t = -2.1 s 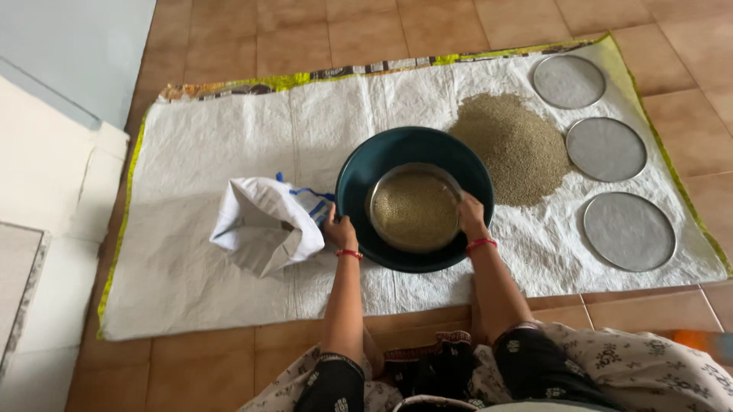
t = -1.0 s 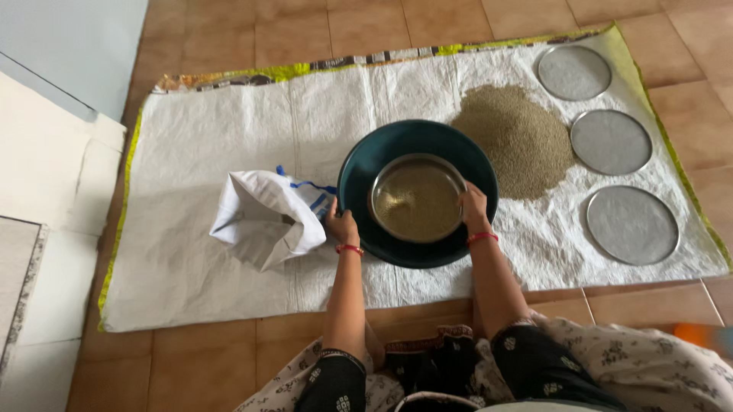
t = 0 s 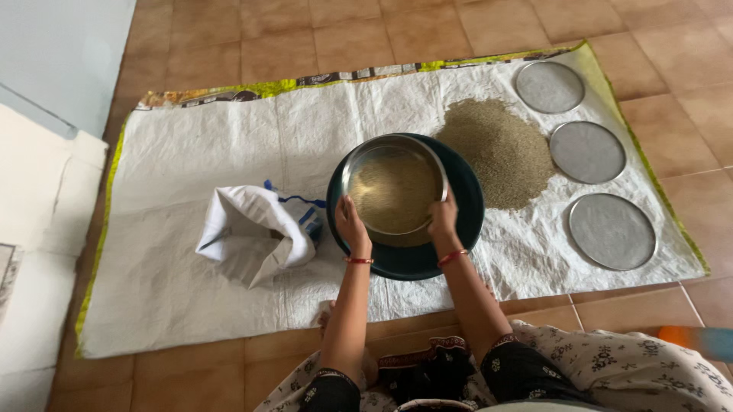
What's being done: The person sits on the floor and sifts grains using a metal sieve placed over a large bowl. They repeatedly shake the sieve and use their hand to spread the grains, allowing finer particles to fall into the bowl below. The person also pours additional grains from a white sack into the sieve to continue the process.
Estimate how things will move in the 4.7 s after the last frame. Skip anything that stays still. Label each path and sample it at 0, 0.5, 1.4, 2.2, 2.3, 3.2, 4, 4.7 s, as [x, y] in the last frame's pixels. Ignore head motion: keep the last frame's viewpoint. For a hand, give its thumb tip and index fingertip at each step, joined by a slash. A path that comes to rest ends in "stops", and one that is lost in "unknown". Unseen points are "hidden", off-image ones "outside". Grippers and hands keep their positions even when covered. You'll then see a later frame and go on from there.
round metal sieve with tall rim: [394, 185] [408, 203] [406, 207] [402, 213] [403, 215] [402, 220] [403, 203] [406, 205]
left hand: [348, 200]/[346, 196] [344, 208]/[343, 209] [339, 217]/[325, 207] stops
right hand: [432, 208]/[441, 176] [445, 206]/[449, 189] [442, 201]/[438, 180] [443, 199]/[437, 181] [443, 203]/[436, 183] [440, 202]/[437, 182] [442, 201]/[439, 181] [444, 198]/[441, 178]

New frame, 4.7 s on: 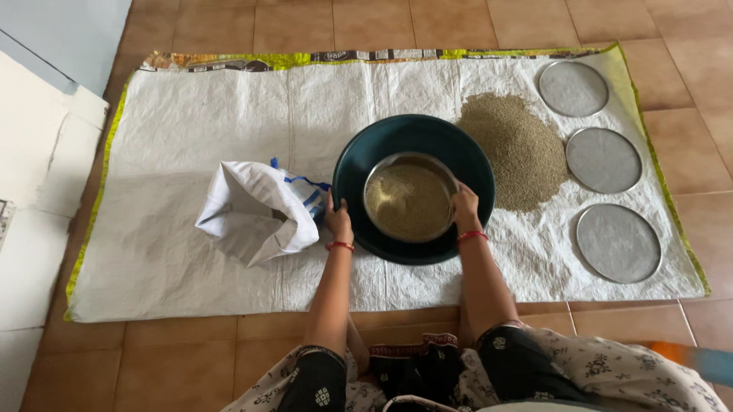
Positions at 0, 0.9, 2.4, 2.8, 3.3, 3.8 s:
round metal sieve with tall rim: [411, 198] [412, 215] [403, 197] [406, 185] [406, 194] [405, 206]
left hand: [344, 199]/[330, 187] [346, 201]/[333, 189] [353, 192]/[356, 188] [353, 188]/[352, 178] [354, 189]/[359, 183] [358, 195]/[361, 194]
right hand: [450, 195]/[448, 174] [449, 197]/[444, 181] [445, 201]/[447, 177] [449, 201]/[455, 175] [450, 206]/[455, 182] [448, 209]/[449, 191]

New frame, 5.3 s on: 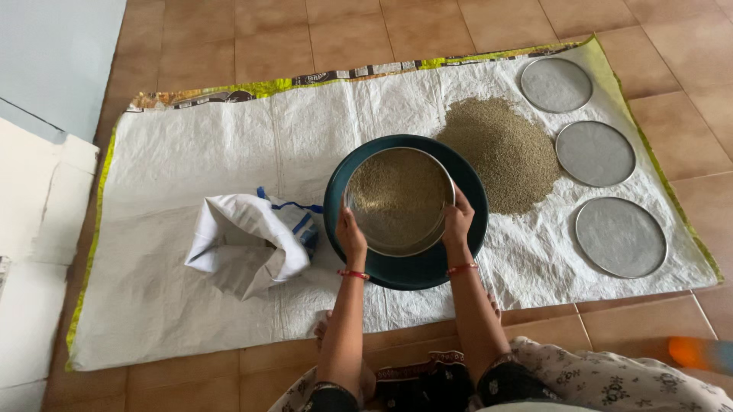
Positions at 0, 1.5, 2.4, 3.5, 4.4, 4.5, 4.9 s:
round metal sieve with tall rim: [399, 201] [400, 229] [397, 230] [402, 221] [579, 121] [583, 118] [570, 94]
left hand: [347, 213]/[344, 201] [334, 218]/[326, 211] [337, 215]/[331, 208] [339, 215]/[328, 211] [348, 208]/[328, 194] [359, 202]/[342, 187] [379, 192]/[368, 176]
right hand: [445, 207]/[445, 181] [440, 219]/[435, 200] [439, 217]/[433, 198] [444, 215]/[440, 194] [607, 135]/[622, 132] [614, 133]/[637, 129] [587, 107]/[610, 85]

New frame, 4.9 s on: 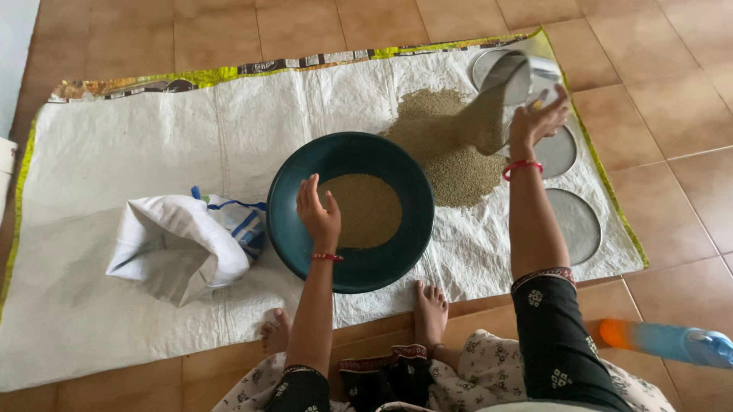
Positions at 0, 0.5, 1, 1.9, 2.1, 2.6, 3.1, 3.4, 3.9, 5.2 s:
round metal sieve with tall rim: [521, 89] [483, 82] [498, 79] [345, 240] [364, 226] [358, 235] [347, 246] [349, 243] [308, 349] [308, 349]
white grain sack with blue print: [183, 246] [183, 246] [183, 246] [183, 246] [183, 246] [219, 251] [224, 239] [230, 236] [255, 239] [287, 221]
left hand: [327, 192]/[314, 175] [326, 194]/[315, 178] [324, 196]/[309, 181] [290, 174]/[280, 153] [265, 199]/[267, 176] [202, 217]/[184, 197] [177, 246]/[161, 243] [176, 230]/[169, 229] [222, 223]/[218, 220] [211, 185]/[219, 175]
right hand: [539, 102]/[561, 81] [482, 114]/[492, 97] [511, 104]/[516, 87] [396, 208]/[395, 195] [410, 207]/[415, 195] [406, 203]/[413, 200] [404, 216]/[406, 202] [407, 213]/[410, 202] [232, 276]/[234, 233] [344, 183]/[343, 178]

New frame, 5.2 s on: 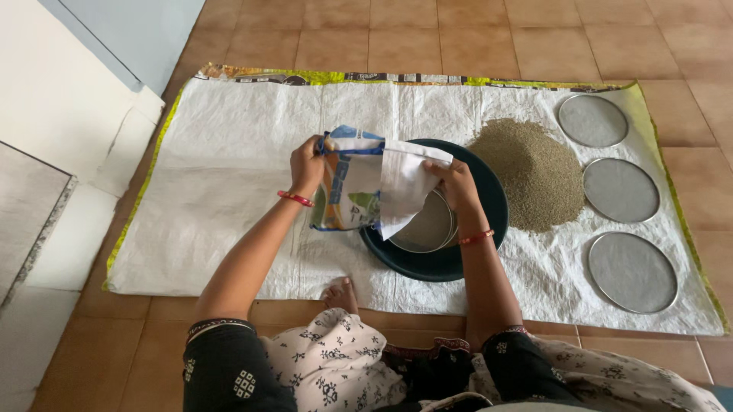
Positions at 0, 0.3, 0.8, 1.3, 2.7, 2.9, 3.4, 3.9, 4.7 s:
white grain sack with blue print: [376, 185] [384, 180] [398, 176] [407, 179] [383, 168] [353, 174] [359, 196] [345, 204] [342, 196]
left hand: [319, 149]/[328, 143] [329, 140]/[338, 130] [354, 130]/[367, 119] [385, 132]/[398, 120] [326, 121]/[342, 106] [288, 131]/[298, 117] [324, 183]/[321, 167] [350, 208]/[347, 185] [309, 163]/[310, 164]
right hand: [428, 164]/[426, 162] [439, 165]/[437, 162] [453, 169]/[453, 162] [459, 176]/[460, 167] [433, 166]/[439, 155] [396, 172]/[403, 161] [327, 220]/[325, 214] [403, 205]/[404, 210] [371, 217]/[379, 226]

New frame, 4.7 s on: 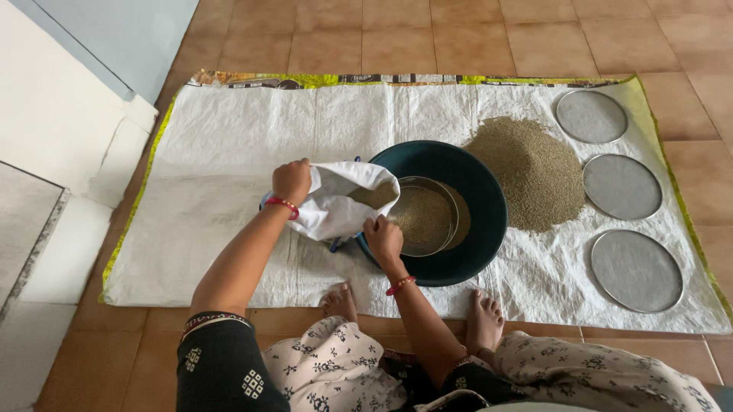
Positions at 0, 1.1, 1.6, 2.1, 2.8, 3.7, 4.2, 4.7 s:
round metal sieve with tall rim: [421, 216] [421, 216] [421, 216] [421, 216] [421, 216] [421, 216] [422, 217] [408, 205]
white grain sack with blue print: [338, 201] [274, 182] [281, 194] [293, 209] [294, 223] stops
left hand: [305, 168]/[306, 169] [254, 111]/[245, 112] [264, 137]/[261, 138] [283, 160]/[280, 157] [388, 236]/[383, 210] [375, 215]/[362, 194] [383, 216]/[371, 212] [375, 210]/[364, 198]
right hand: [368, 220]/[376, 229] [322, 231]/[334, 240] [332, 234]/[341, 239] [375, 221]/[376, 220] [486, 200]/[523, 194] [490, 189]/[531, 182] [455, 232]/[468, 234] [439, 224]/[451, 212]

